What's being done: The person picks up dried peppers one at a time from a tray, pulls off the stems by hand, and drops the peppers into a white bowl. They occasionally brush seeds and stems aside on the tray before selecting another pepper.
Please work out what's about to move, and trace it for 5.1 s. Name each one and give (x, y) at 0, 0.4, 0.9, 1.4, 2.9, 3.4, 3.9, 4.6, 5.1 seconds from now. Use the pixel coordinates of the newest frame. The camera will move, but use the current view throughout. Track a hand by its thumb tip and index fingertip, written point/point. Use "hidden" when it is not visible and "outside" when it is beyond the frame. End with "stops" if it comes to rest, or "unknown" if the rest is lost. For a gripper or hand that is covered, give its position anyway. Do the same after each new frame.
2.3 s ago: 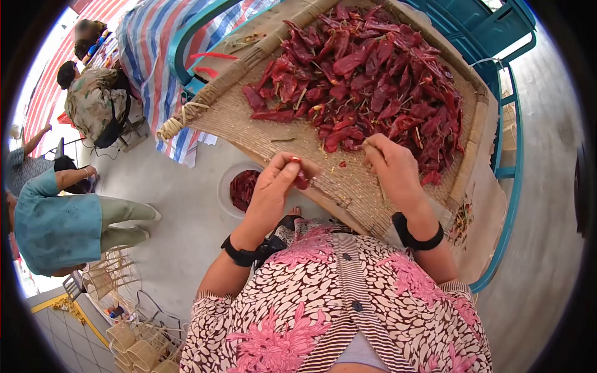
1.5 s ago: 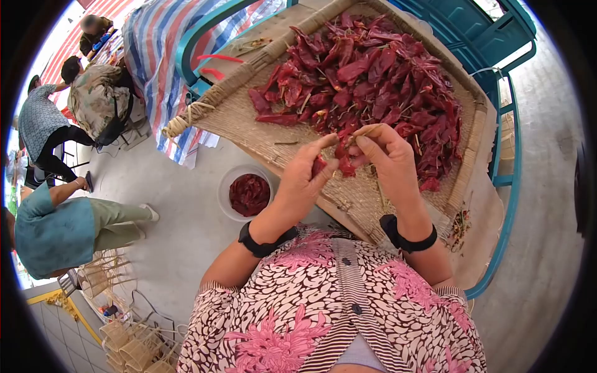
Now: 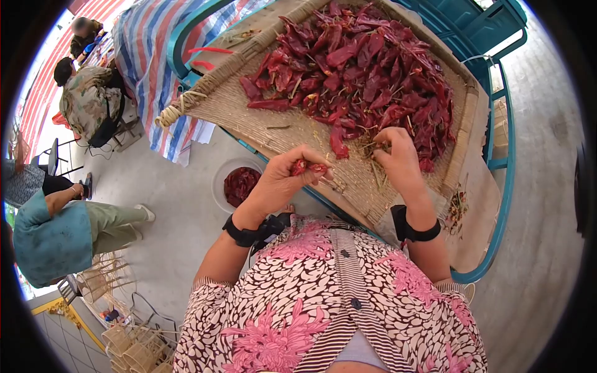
dried red pepper: (298, 168) (292, 167) (294, 166) (292, 146) (320, 136) (323, 142) (327, 147) (317, 160) (313, 154)
dried red pepper: (319, 170) (306, 159) (307, 157) (302, 141) (328, 129) hidden hidden hidden hidden
dried red pepper: (339, 143) (339, 143) (340, 145) (325, 161) (342, 153) hidden hidden hidden hidden
dried red pepper: hidden hidden hidden hidden (343, 131) (337, 151) (337, 151) (335, 175) (326, 174)
left hand: (320, 172)/(325, 166) (320, 170)/(319, 156) (318, 161)/(317, 157) (314, 142)/(310, 142) (347, 139)/(342, 131) (330, 153)/(331, 143) (336, 161)/(332, 153) (322, 184)/(336, 168) (323, 158)/(332, 165)
right hand: (377, 149)/(379, 138) (360, 152)/(361, 144) (354, 153)/(356, 143) (352, 165)/(346, 156) (373, 131)/(373, 111) (353, 155)/(359, 149) (350, 153)/(353, 152) (362, 165)/(356, 177) (357, 160)/(350, 172)

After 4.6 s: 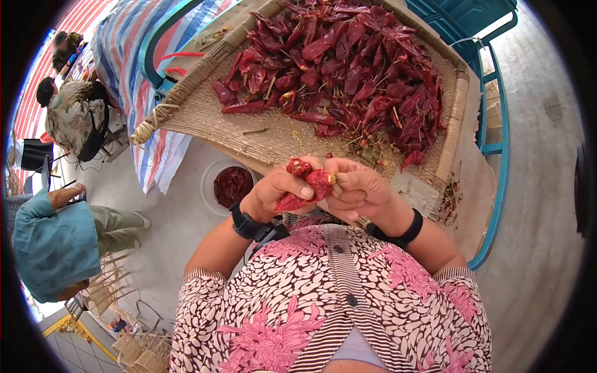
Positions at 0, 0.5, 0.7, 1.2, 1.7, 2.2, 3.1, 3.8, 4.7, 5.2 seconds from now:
dried red pepper: (298, 168) (292, 164) (290, 170) (260, 175) hidden hidden hidden hidden hidden hidden
dried red pepper: (317, 185) (307, 186) (303, 190) (272, 197) hidden hidden hidden hidden hidden hidden
long dried red pepper: (312, 118) (312, 118) (312, 118) (312, 118) (312, 118) (319, 118) (322, 160) (313, 175) (270, 142) (306, 147)
left hand: (304, 194)/(319, 174) (302, 169)/(313, 174) (296, 174)/(308, 182) (262, 179)/(283, 187) (219, 184)/(222, 181) (183, 172)/(174, 168) (316, 168)/(318, 156) (307, 178)/(316, 181) (291, 142)/(289, 135) (324, 147)/(314, 123)
right hand: (344, 173)/(339, 187) (338, 169)/(332, 182) (333, 176)/(328, 191) (343, 164)/(343, 165) (343, 132)/(336, 119) (342, 124)/(344, 117) (343, 170)/(344, 166) (339, 174)/(333, 178) (342, 134)/(341, 124) (324, 152)/(328, 143)

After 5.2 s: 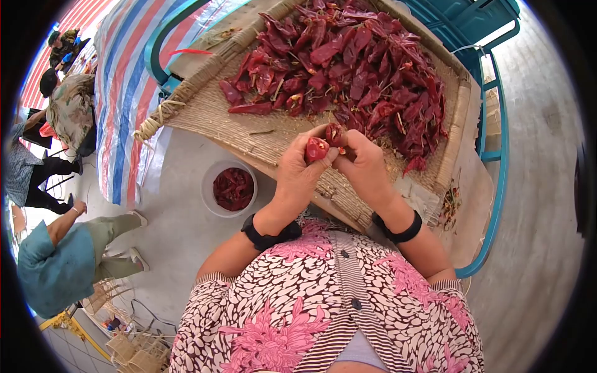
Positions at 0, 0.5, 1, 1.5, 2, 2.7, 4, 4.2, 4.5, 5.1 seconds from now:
long dried red pepper: (315, 150) (310, 150) (316, 165) (320, 171) (308, 173) (302, 155) (334, 140) (337, 144) (339, 153) (322, 160)
dark dried red pepper: (334, 136) (325, 140) (328, 158) (327, 164) (327, 171) (313, 154) hidden hidden hidden hidden
dried red pepper: hidden hidden hidden hidden hidden hidden (359, 138) (348, 134) (348, 145) (345, 164)
left hand: (333, 151)/(324, 127) (332, 155)/(325, 133) (326, 166)/(324, 152) (318, 166)/(320, 157) (329, 183)/(325, 175) (325, 160)/(318, 147) (349, 147)/(341, 132) (351, 152)/(344, 131) (344, 156)/(348, 138) (347, 177)/(344, 165)
right hand: (332, 156)/(337, 147) (358, 146)/(357, 134) (337, 157)/(337, 148) (329, 165)/(334, 157) (343, 162)/(340, 168) (378, 149)/(382, 143) (377, 135)/(378, 126) (363, 143)/(364, 134) (357, 152)/(361, 146) (362, 165)/(355, 168)

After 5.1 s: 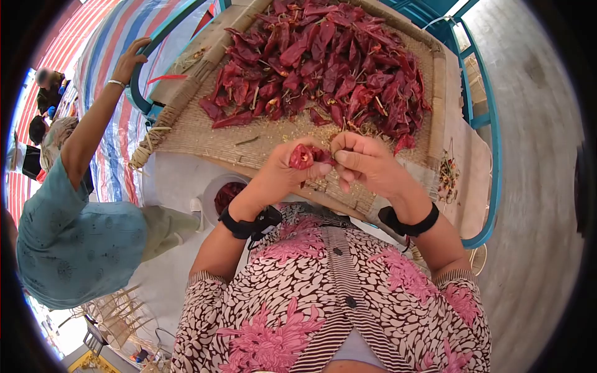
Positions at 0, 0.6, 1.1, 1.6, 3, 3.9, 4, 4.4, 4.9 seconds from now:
long dried red pepper: (300, 158) (293, 166) (311, 163) (286, 148) (290, 169) (285, 145) (282, 146) (271, 146) (270, 138)
dried red pepper: (323, 157) (320, 174) (322, 157) (300, 165) (309, 166) (301, 164) (299, 165) (291, 162) (290, 155)
left hand: (327, 169)/(323, 158) (319, 183)/(319, 177) (316, 163)/(315, 156) (307, 149)/(311, 154) (318, 174)/(313, 162) (310, 146)/(311, 132) (306, 144)/(308, 135) (292, 145)/(295, 137) (297, 136)/(293, 129)
right hand: (339, 154)/(334, 158) (339, 169)/(331, 172) (332, 162)/(341, 160) (320, 148)/(329, 155) (350, 137)/(350, 129) (322, 150)/(322, 133) (326, 149)/(324, 132) (344, 115)/(351, 110) (330, 122)/(337, 119)

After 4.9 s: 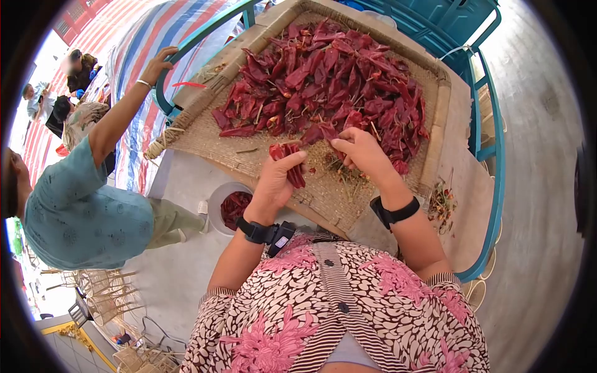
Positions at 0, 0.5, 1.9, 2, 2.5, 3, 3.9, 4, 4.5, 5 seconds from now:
long dried red pepper: (277, 153) (300, 152) (292, 171) (291, 169) (305, 167) (279, 160) (310, 163) (310, 163) (307, 172) (283, 168)
dried red pepper: (330, 136) (319, 151) (319, 181) (317, 178) (316, 167) (293, 161) hidden hidden hidden (298, 169)
dark dried red pepper: hidden hidden (325, 139) (325, 139) (325, 139) (327, 138) (325, 158) (325, 161) (321, 169) (314, 176)
left hand: (302, 153)/(299, 147) (326, 157)/(318, 146) (314, 191)/(311, 178) (314, 187)/(310, 175) (316, 167)/(310, 167) (303, 166)/(294, 161) (328, 170)/(321, 157) (328, 176)/(322, 163) (325, 181)/(320, 175) (315, 180)/(311, 175)
right hand: (334, 143)/(340, 141) (328, 167)/(332, 152) (337, 169)/(331, 173) (336, 167)/(330, 169) (326, 171)/(331, 168) (346, 141)/(345, 134) (342, 160)/(339, 153) (341, 165)/(337, 158) (330, 174)/(331, 168) (326, 179)/(323, 174)

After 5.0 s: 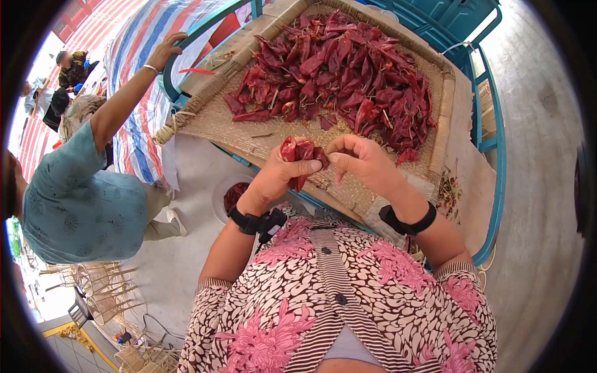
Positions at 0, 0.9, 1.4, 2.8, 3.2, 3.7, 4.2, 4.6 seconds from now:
long dried red pepper: (288, 150) (300, 159) (284, 144) (299, 149) (299, 146) (295, 145) (291, 148) (276, 153)
dried red pepper: (304, 151) (316, 164) (298, 147) (311, 150) (315, 150) (312, 148) (306, 154) (291, 156)
dark dried red pepper: (320, 159) (328, 178) (317, 163) (329, 159) (335, 162) (328, 159) (324, 165) (305, 166)
left hand: (321, 162)/(318, 158) (326, 184)/(328, 171) (305, 159)/(312, 154) (312, 165)/(323, 157) (330, 161)/(328, 157) (325, 160)/(324, 155) (318, 171)/(319, 161) (297, 176)/(304, 163)
right hand: (332, 162)/(330, 157) (339, 178)/(336, 177) (336, 163)/(330, 156) (348, 158)/(341, 152) (347, 165)/(345, 154) (339, 159)/(339, 152) (343, 155)/(336, 156) (346, 166)/(340, 167)

